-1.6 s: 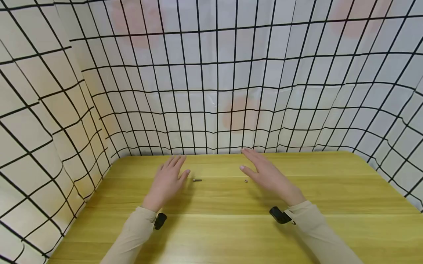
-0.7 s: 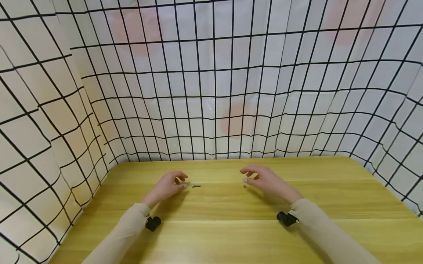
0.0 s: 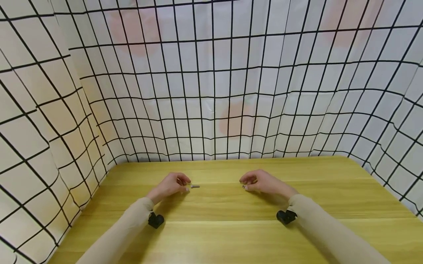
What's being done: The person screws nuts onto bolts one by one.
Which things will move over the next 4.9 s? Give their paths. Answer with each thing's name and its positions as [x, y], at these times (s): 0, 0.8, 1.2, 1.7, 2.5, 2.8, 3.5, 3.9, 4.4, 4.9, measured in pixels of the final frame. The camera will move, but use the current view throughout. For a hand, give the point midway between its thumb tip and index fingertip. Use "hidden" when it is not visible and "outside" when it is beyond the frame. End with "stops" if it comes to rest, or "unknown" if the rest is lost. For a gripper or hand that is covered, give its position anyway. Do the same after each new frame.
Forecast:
small metal bolt: [195, 186] [195, 187] [195, 187] [196, 188] [195, 184] [193, 179] [191, 172] [192, 169] [194, 168] [196, 166]
small metal nut: [244, 186] [243, 187] [243, 186] [243, 186] [243, 186] [243, 185] [241, 185] [240, 182] [237, 177] [233, 173]
left hand: [198, 185] [201, 186] [201, 186] [202, 186] [200, 184] [199, 179] [197, 171] [198, 169] [200, 168] [202, 166]
right hand: [249, 183] [249, 186] [249, 185] [249, 185] [249, 185] [249, 185] [248, 184] [247, 182] [243, 177] [239, 173]

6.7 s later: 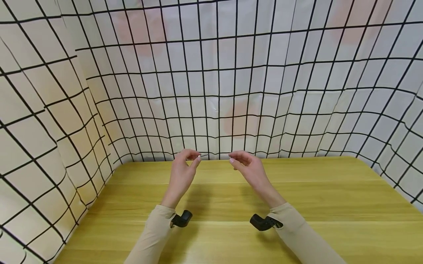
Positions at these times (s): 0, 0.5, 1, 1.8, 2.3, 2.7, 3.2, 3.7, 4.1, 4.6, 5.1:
small metal bolt: [203, 156] [208, 156] [210, 155] [212, 156] [212, 156] [212, 159] stops
small metal nut: [230, 157] [229, 155] [224, 155] [218, 155] [218, 156] [218, 157] stops
left hand: [210, 156] [213, 156] [216, 155] [218, 156] stops
right hand: [237, 157] [236, 155] [231, 155] [226, 154] [225, 155] [225, 157] stops

